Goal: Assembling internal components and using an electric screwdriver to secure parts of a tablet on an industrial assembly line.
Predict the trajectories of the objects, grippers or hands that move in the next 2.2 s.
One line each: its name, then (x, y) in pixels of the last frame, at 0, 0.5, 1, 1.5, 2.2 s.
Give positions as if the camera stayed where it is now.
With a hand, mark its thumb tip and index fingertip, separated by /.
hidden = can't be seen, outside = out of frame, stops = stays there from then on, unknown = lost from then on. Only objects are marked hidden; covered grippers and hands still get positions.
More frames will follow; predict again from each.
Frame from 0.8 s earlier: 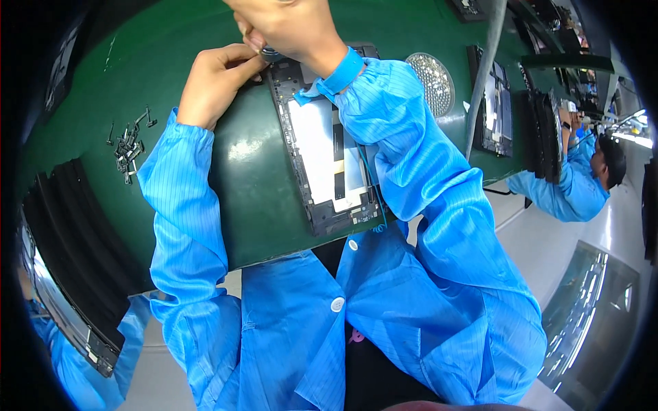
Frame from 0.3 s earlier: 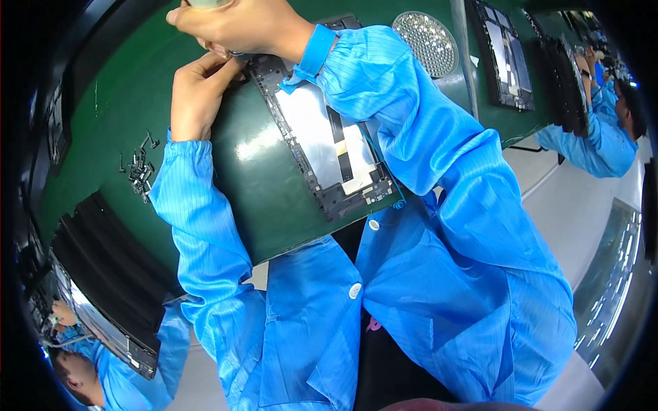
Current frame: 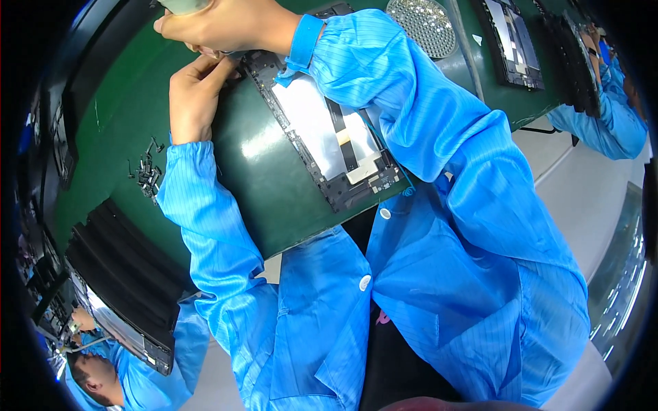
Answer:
pale gray-green electric screwdriver: (185, 6) (152, 2) outside (165, 5) (165, 6)
right hand: (160, 28)/(170, 24) (140, 54)/(160, 39) (145, 14)/(162, 31) outside/(150, 45) outside/(163, 49)

